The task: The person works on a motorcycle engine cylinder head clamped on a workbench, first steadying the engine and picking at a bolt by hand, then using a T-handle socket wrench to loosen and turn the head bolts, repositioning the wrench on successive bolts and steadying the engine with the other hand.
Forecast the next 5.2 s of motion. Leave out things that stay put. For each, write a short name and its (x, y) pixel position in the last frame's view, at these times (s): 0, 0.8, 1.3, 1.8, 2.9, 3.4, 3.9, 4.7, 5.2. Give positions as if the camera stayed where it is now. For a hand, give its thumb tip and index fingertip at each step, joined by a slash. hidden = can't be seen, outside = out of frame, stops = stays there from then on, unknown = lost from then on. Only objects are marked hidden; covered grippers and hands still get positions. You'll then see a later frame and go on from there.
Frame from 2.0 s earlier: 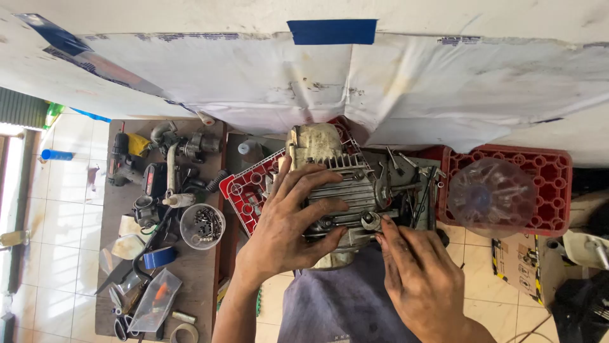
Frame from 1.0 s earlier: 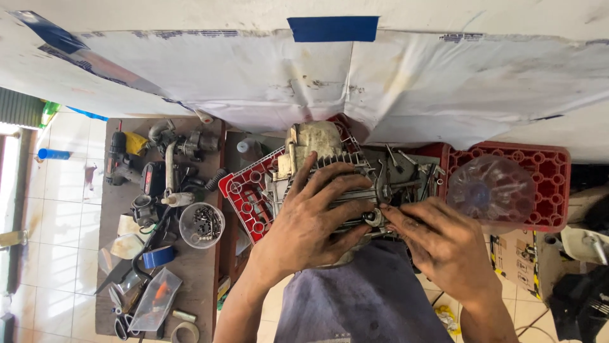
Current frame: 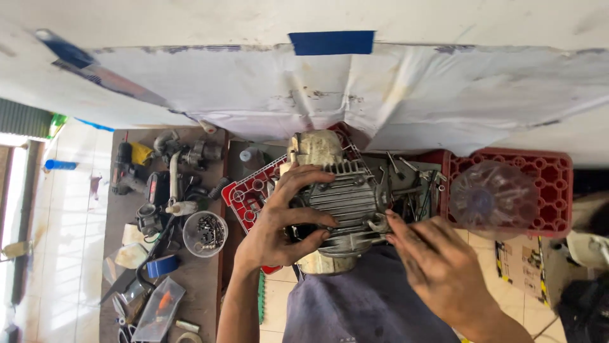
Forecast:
silver combination wrench: (390, 227) (383, 237) (407, 183) (387, 233) (396, 228) (383, 232) (406, 174) (384, 231) (387, 182)
left hand: (324, 240)/(332, 224) (357, 237)/(363, 221) (322, 240)/(328, 224) (336, 237)/(348, 212) (325, 237)/(325, 173) (324, 236)/(329, 173) (326, 237)/(330, 173) (326, 237)/(326, 175) (318, 201)/(320, 176)
right hand: (396, 244)/(392, 214) (387, 254)/(387, 228) (411, 207)/(368, 202) (392, 254)/(391, 227) (403, 241)/(396, 219) (387, 255)/(388, 221) (407, 208)/(378, 198) (393, 248)/(389, 219) (403, 196)/(388, 167)

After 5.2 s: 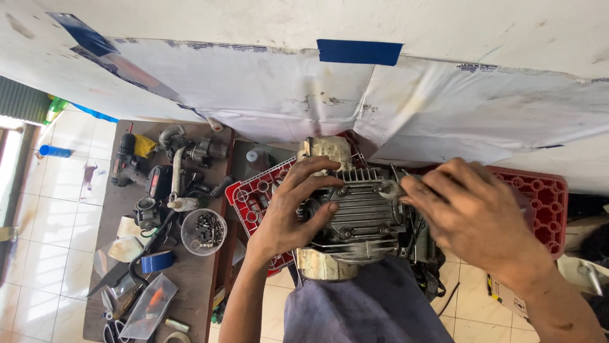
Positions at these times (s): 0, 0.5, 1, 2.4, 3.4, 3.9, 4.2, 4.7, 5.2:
silver combination wrench: (403, 193) (360, 202) (363, 194) (415, 177) (355, 246) (376, 203) (371, 221) (365, 247) (370, 241)
left hand: (336, 207)/(341, 183) (334, 198)/(342, 182) (338, 203)/(340, 186) (338, 236)/(346, 222) (336, 252)/(341, 235) (340, 247)/(337, 223) (340, 250)/(346, 228) (338, 252)/(343, 235) (341, 247)/(343, 235)
right hand: (418, 208)/(405, 179) (371, 227)/(366, 196) (391, 209)/(374, 183) (434, 159)/(384, 160) (383, 265)/(367, 229) (371, 229)/(344, 219) (411, 237)/(378, 219) (383, 265)/(368, 232) (402, 251)/(373, 220)

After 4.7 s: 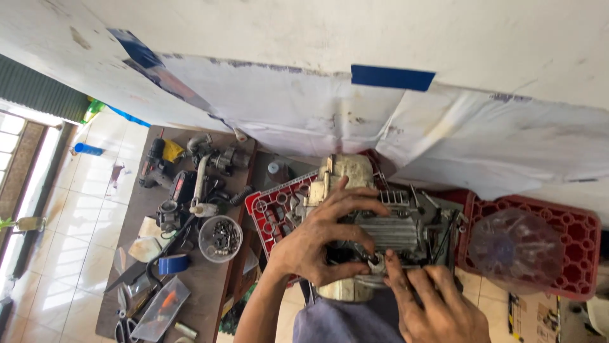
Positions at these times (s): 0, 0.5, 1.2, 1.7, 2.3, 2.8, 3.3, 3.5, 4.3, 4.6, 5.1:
silver combination wrench: (384, 269) (390, 263) (387, 255) (439, 237) (418, 264) (436, 212) (427, 214) (436, 187) (437, 198) (490, 209) (436, 254)
left hand: (359, 273)/(366, 255) (363, 267)/(365, 255) (361, 269)/(363, 256) (357, 264)/(369, 254) (369, 269)/(359, 255) (357, 218)/(363, 205) (359, 221)/(367, 203) (362, 216)/(368, 204) (358, 217)/(365, 201) (368, 215)/(368, 201) (374, 223)/(385, 213)
right hand: (402, 289)/(389, 253) (422, 276)/(394, 242) (406, 269)/(389, 239) (449, 250)/(429, 223) (415, 270)/(415, 248) (422, 223)/(414, 203) (414, 218)/(406, 200) (416, 205)/(401, 199) (432, 201)/(405, 201) (470, 206)/(476, 187) (435, 239)/(435, 238)

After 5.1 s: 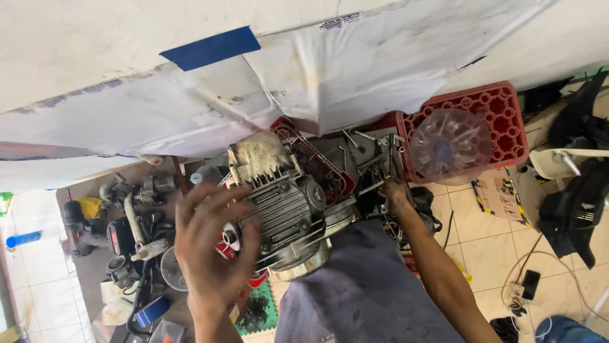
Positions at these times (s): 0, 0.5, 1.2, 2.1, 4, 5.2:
dark Y-shaped socket wrench: hidden hidden hidden hidden (376, 207) (414, 207)
left hand: (250, 218)/(249, 206) (405, 240)/(406, 233) (365, 186)/(363, 183) (401, 189)/(400, 184) (378, 203)/(362, 198) (408, 252)/(403, 232)
right hand: (382, 172)/(382, 171) (394, 174)/(395, 167) (375, 179)/(375, 175) (397, 194)/(398, 192) (379, 209)/(377, 194) (422, 220)/(413, 195)

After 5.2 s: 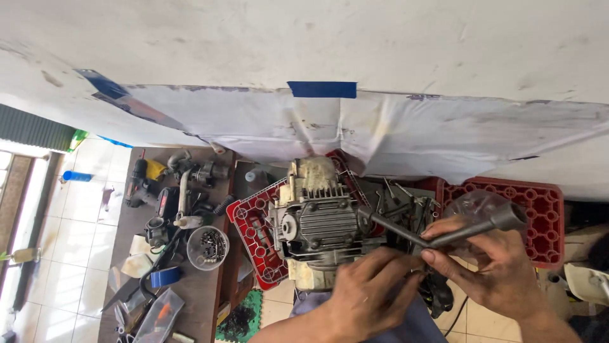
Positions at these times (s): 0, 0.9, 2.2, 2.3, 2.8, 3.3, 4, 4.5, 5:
dark Y-shaped socket wrench: (428, 245) (328, 200) (319, 203) (316, 194) (317, 196) (312, 200) (325, 194) stops
left hand: (412, 277)/(414, 258) (299, 211)/(310, 195) (305, 214)/(314, 200) (304, 210)/(313, 196) (312, 216)/(317, 197) (304, 212)/(320, 202) (314, 216)/(322, 194) (304, 215)/(317, 197) (305, 213)/(315, 199)
right hand: (432, 258)/(430, 235) (319, 219)/(330, 195) (325, 188)/(312, 177) (329, 190)/(319, 178) (315, 209)/(319, 188) (310, 213)/(303, 197) (311, 216)/(312, 195) (312, 213)/(304, 200) (313, 209)/(303, 194)

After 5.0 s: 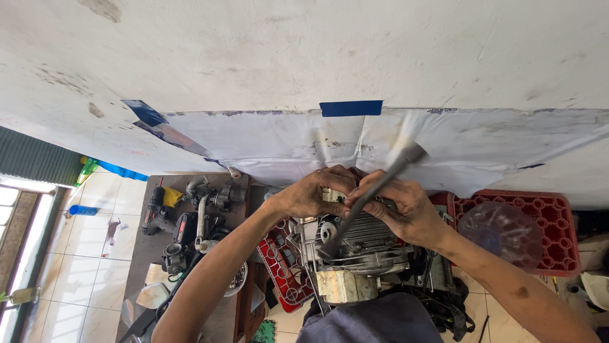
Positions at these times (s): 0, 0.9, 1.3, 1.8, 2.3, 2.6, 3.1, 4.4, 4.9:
left hand: (347, 221)/(355, 208) (346, 222)/(357, 208) (351, 222)/(352, 206) (352, 228)/(359, 204) (342, 222)/(351, 214) (349, 221)/(347, 209) (357, 227)/(366, 203) (350, 222)/(353, 212) (355, 227)/(361, 199)
right hand: (360, 214)/(351, 200) (361, 213)/(369, 194) (362, 216)/(355, 196) (358, 219)/(354, 205) (359, 214)/(347, 208) (356, 221)/(347, 197) (366, 210)/(380, 182) (359, 211)/(359, 191) (359, 212)/(357, 189)

